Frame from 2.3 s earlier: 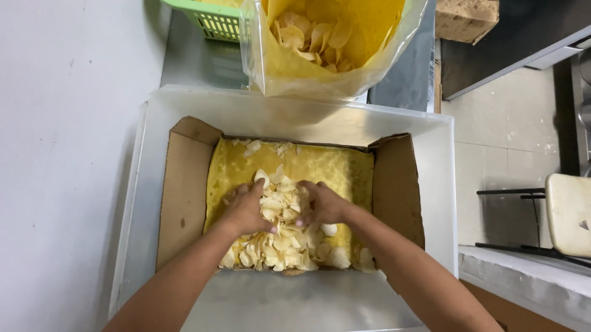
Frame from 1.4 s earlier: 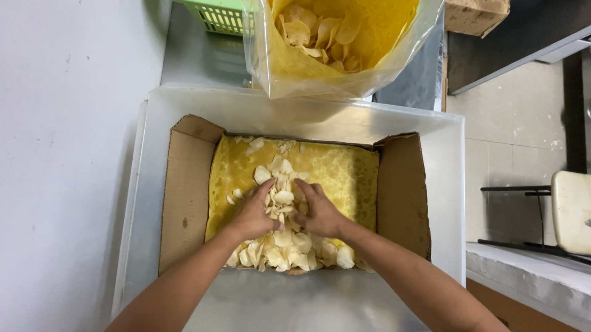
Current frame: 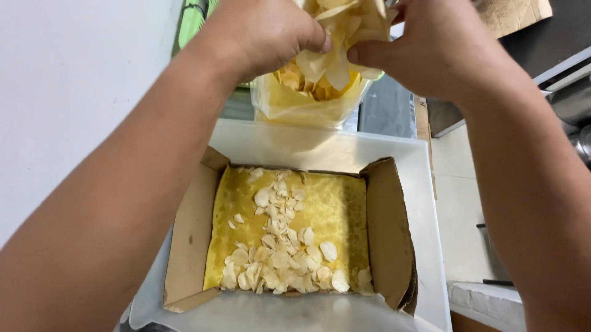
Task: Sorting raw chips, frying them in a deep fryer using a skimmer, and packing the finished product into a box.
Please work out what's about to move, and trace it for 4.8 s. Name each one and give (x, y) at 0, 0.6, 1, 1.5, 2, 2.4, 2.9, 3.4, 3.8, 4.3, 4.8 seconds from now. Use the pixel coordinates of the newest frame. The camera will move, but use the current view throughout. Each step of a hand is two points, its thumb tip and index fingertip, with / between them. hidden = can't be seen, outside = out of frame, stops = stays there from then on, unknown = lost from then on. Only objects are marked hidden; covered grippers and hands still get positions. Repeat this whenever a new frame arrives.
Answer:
clear plastic bag lined with yellow paper: (309, 94) (309, 94) (309, 94) (309, 94) (309, 94) (309, 94) (309, 94) (309, 94) (309, 94) (309, 94) (314, 66)
handful of potato chips: (342, 32) (302, 78) (302, 78) hidden hidden hidden hidden hidden hidden hidden hidden
handful of potato chips: (282, 267) (282, 267) (282, 267) (287, 259) (286, 257) (285, 248) (285, 239) (287, 210) (332, 55) (311, 73) hidden
left hand: (327, 51)/(303, 46) (263, 143)/(277, 141) (255, 234)/(236, 227) (266, 246)/(245, 250) (277, 233)/(265, 241) (289, 267)/(270, 230) (281, 264)/(271, 225) (283, 226)/(282, 182) (295, 82)/(304, 53) (295, 31)/outside (271, 41)/outside
right hand: (354, 56)/(363, 20) (348, 148)/(338, 143) (327, 237)/(332, 233) (319, 249)/(329, 254) (292, 243)/(305, 244) (288, 276)/(296, 231) (287, 269)/(295, 225) (295, 240)/(294, 187) (325, 104)/(342, 39) (354, 38)/(348, 4) (374, 46)/(383, 32)

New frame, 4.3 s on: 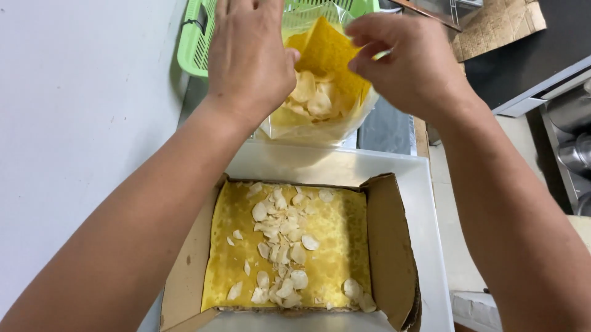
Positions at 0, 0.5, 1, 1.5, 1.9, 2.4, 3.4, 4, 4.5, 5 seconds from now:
clear plastic bag lined with yellow paper: (321, 88) (315, 84) (316, 76) (310, 76) (298, 102) stops
handful of potato chips: (282, 235) (282, 235) (282, 235) (282, 235) (282, 235) (278, 260) (286, 269) (284, 257) (284, 232) (283, 231)
left hand: (296, 54)/outside (271, 61)/(238, 7) (256, 60)/(252, 5) (312, 131)/(309, 44) (279, 186)/(285, 182) (277, 227)/(279, 216) (266, 258)/(250, 265) (279, 285)/(261, 237) (278, 266)/(259, 222) (267, 261)/(263, 212)
right hand: (355, 61)/(349, 28) (374, 66)/(383, 51) (389, 57)/(382, 34) (321, 100)/(302, 29) (321, 192)/(316, 183) (283, 233)/(278, 221) (320, 274)/(323, 269) (291, 303)/(307, 240) (298, 262)/(307, 209) (304, 251)/(297, 202)

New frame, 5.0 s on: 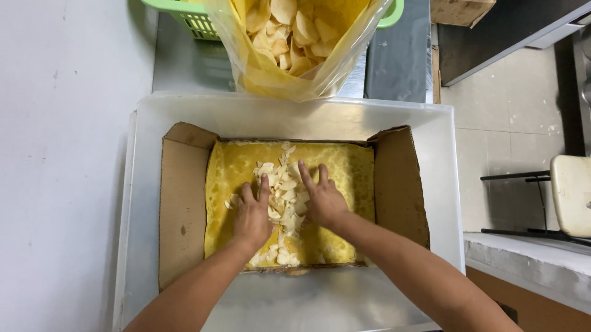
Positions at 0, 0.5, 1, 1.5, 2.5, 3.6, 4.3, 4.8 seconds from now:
handful of potato chips: (286, 196) (285, 199) (297, 188) outside (278, 19) hidden hidden hidden
handful of potato chips: hidden hidden hidden (277, 222) (277, 222) (285, 236) (290, 239) (294, 235)
left hand: (271, 228)/(263, 177) (283, 223)/(273, 183) (289, 216)/(283, 160) outside (249, 156)/(257, 154) (255, 233)/(252, 217) (270, 249)/(261, 245) (272, 249)/(267, 235)
right hand: (310, 216)/(300, 165) (294, 225)/(286, 180) (298, 218)/(304, 158) outside (325, 135)/(310, 127) (354, 258)/(339, 242) (349, 260)/(347, 245) (308, 258)/(319, 229)

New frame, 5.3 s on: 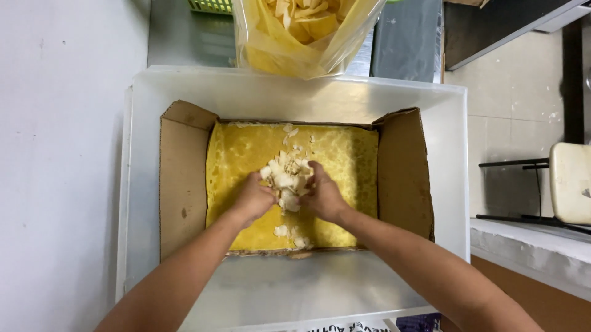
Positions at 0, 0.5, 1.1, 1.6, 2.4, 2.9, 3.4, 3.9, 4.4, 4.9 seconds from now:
handful of potato chips: (288, 178) (285, 179) (286, 173) (311, 160) outside hidden hidden hidden hidden hidden
left hand: (277, 203)/(263, 183) (277, 208)/(263, 170) (278, 187)/(280, 160) (297, 180)/(305, 143) (280, 148)/(294, 138) (276, 190)/(267, 173) (272, 182)/(271, 172) outside (245, 199)/(245, 166) (241, 208)/(243, 179)
right hand: (293, 206)/(307, 167) (298, 206)/(306, 163) (289, 189)/(284, 161) (324, 177)/(302, 141) (336, 132)/(318, 120) (280, 176)/(275, 154) (309, 160)/(303, 155) outside (325, 198)/(320, 184) (304, 244)/(297, 239)

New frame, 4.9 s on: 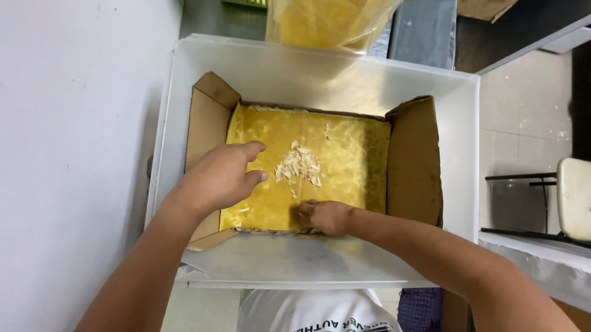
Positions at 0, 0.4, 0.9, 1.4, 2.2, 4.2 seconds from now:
clear plastic bag lined with yellow paper: (331, 23) (331, 23) outside outside outside hidden
left hand: (258, 176)/(260, 152) (233, 143)/(232, 116) outside outside outside outside
right hand: (309, 231)/(304, 226) (340, 102)/(326, 101) outside outside (433, 67)/(439, 45) (539, 228)/(536, 226)

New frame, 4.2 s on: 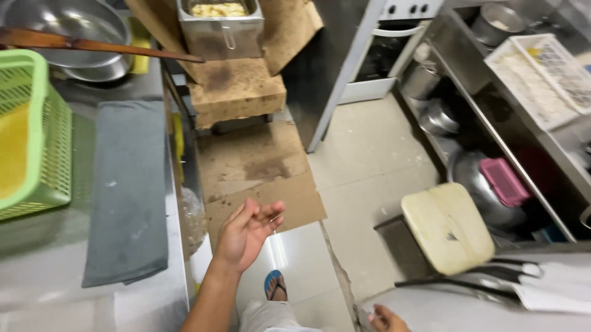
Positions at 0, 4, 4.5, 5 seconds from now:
wire fryer basket of chips: (219, 9) outside outside outside
right hand: (368, 314)/(373, 305) outside outside outside

